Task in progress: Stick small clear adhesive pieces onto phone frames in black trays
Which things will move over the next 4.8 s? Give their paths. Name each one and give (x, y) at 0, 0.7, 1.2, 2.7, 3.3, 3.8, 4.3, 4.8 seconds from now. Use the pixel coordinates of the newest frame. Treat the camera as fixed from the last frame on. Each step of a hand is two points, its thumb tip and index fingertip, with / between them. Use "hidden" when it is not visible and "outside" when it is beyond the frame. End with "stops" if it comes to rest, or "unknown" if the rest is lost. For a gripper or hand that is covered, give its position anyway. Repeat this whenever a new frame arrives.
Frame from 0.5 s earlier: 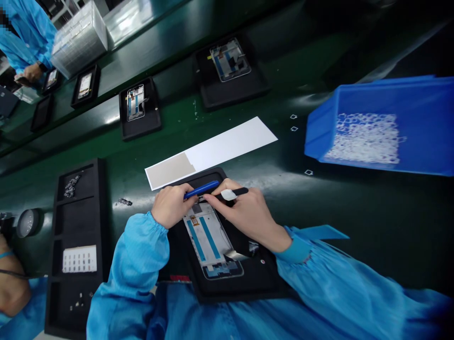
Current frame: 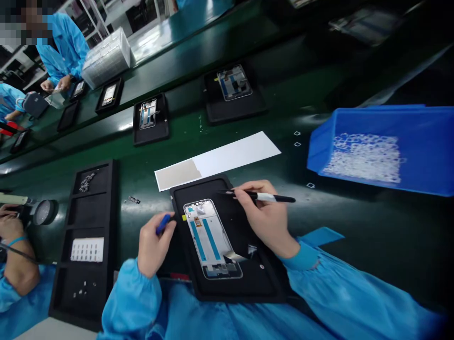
blue tweezers: (163, 224) (89, 219) (73, 151) (173, 265) (148, 205) (144, 208) (130, 210) (157, 205)
black tweezers with white wrap: (262, 196) (283, 189) (240, 187) (236, 188) (215, 187) (216, 184) (225, 193) (214, 210)
black tray with phone frame: (215, 241) (146, 194) (97, 140) (76, 145) stops
black tray with phone frame: (150, 118) (150, 118) (150, 118) (214, 234) (207, 230) (207, 224) (203, 231) (203, 231)
left hand: (174, 222)/(174, 215) (111, 213)/(113, 206) (91, 150)/(88, 151) (172, 262)/(178, 260) (138, 211)/(142, 204) (138, 214)/(140, 209) (142, 209)/(139, 209) (189, 212)/(175, 207)
right hand: (236, 188)/(238, 192) (261, 173)/(248, 164) (227, 181)/(218, 171) (227, 188)/(220, 173) (206, 187)/(197, 179) (206, 189)/(201, 177) (203, 192)/(203, 180) (192, 213)/(188, 202)

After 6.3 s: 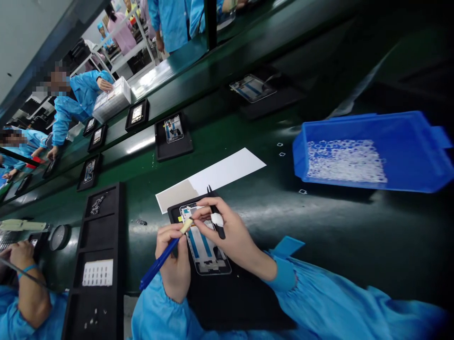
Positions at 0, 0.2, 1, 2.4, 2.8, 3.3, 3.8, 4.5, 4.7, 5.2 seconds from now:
blue tweezers: (163, 258) (162, 253) (149, 228) (174, 212) (178, 212) (183, 211) (161, 212) (204, 232) (200, 226) (199, 206)
black tweezers with white wrap: (216, 218) (217, 217) (365, 150) (214, 210) (214, 213) (214, 214) (215, 214) (228, 205) (239, 182) (215, 172)
black tray with phone frame: (206, 246) (206, 246) (206, 246) (212, 253) (214, 254) (214, 253) (211, 254) stops
left hand: (179, 236)/(180, 237) (179, 235)/(179, 236) (166, 225)/(156, 222) (185, 214)/(184, 211) (188, 214)/(187, 211) (192, 213)/(192, 211) (175, 209)/(173, 208) (188, 228)/(195, 218) (186, 220)/(194, 210) (191, 207)/(196, 193)
right hand: (196, 218)/(197, 206) (198, 219)/(197, 206) (348, 151)/(340, 139) (213, 218)/(197, 205) (215, 220)/(198, 206) (217, 221)/(199, 206) (211, 219)/(198, 205) (217, 199)/(204, 195) (221, 177)/(212, 175) (201, 176)/(208, 178)

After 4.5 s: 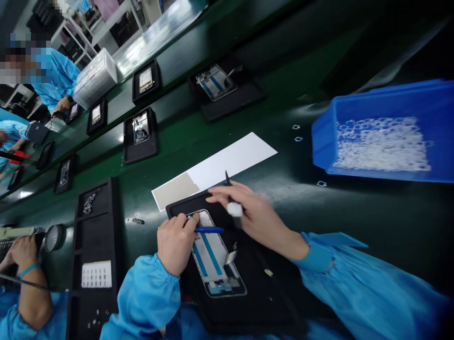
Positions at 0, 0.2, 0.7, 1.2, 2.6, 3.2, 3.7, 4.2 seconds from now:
blue tweezers: (206, 230) (201, 224) (199, 201) (200, 201) (192, 201) (197, 202) (197, 202) (172, 256)
black tweezers with white wrap: (234, 205) (248, 177) (218, 164) (216, 168) (225, 203) (224, 204) (223, 208) (256, 211)
left hand: (189, 226)/(196, 216) (186, 218)/(193, 206) (191, 203)/(195, 188) (190, 200)/(196, 187) (193, 208)/(192, 212) (194, 210)/(193, 210) (194, 210)/(193, 209) (177, 254)/(171, 235)
right hand: (221, 198)/(206, 193) (227, 173)/(214, 168) (201, 170)/(208, 171) (201, 172)/(209, 173) (205, 203)/(213, 212) (207, 204)/(217, 213) (205, 206)/(213, 213) (232, 201)/(230, 203)

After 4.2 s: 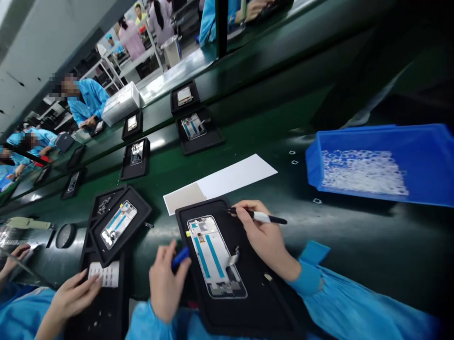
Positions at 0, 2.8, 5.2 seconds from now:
blue tweezers: (179, 258) (179, 146) (179, 297)
black tray with phone frame: (197, 130) (164, 139) hidden
left hand: (185, 256)/(180, 239) (182, 146)/(168, 149) (187, 303)/(177, 268)

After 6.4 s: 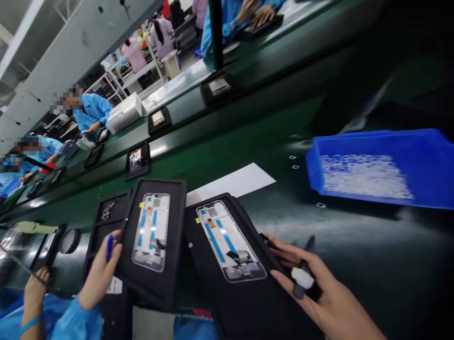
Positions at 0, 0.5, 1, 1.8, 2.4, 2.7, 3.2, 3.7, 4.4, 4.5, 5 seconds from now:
blue tweezers: (109, 248) (199, 321) (171, 221) (200, 193) (203, 200) (204, 200) (206, 199) (206, 199) (203, 198) (202, 198) (183, 189)
black tweezers with white wrap: (302, 277) (319, 290) (274, 206) (221, 175) (210, 171) (215, 161) (227, 172) (227, 175) (228, 171) (235, 169) (263, 204)
black tray with phone frame: (152, 234) (242, 273) (236, 261) stops
white adhesive backing sheet: (223, 186) (223, 186) (223, 186) (213, 183) (213, 176) (216, 171) (220, 174) stops
left hand: (117, 246)/(116, 235) (204, 306)/(197, 283) (169, 226)/(174, 215) (199, 199)/(203, 190) (194, 201)/(203, 197) (196, 200)/(205, 194) (196, 199)/(208, 192) (195, 200)/(208, 193) (195, 199)/(206, 192) (194, 199)/(206, 192) (193, 194)/(194, 198)
right hand: (271, 267)/(270, 243) (288, 277)/(279, 256) (262, 206)/(248, 194) (217, 174)/(209, 170) (199, 173)/(198, 174) (201, 159)/(202, 161) (214, 176)/(221, 178) (214, 177)/(220, 180) (211, 174)/(220, 176) (216, 167)/(225, 173) (234, 204)/(247, 214)

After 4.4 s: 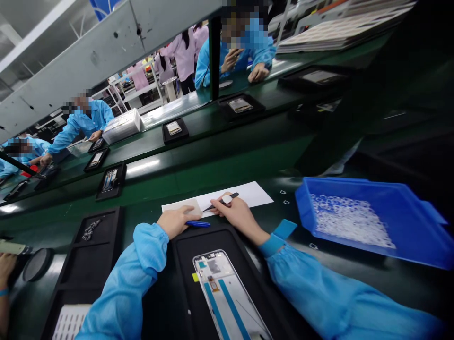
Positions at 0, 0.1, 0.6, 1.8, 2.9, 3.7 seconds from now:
blue tweezers: (197, 224) (196, 224) (179, 215) (201, 236) (209, 239) (209, 240)
black tweezers with white wrap: (225, 199) (232, 198) (264, 246) (240, 234) (240, 238) (243, 244)
left hand: (189, 224)/(201, 217) (188, 224)/(200, 218) (189, 222)/(189, 226) (206, 246)/(204, 252) (206, 251)/(204, 253) (207, 251)/(203, 255)
right hand: (207, 200)/(216, 204) (213, 194)/(221, 201) (234, 242)/(247, 254) (218, 236)/(228, 245) (220, 239)/(229, 248) (221, 242)/(231, 254)

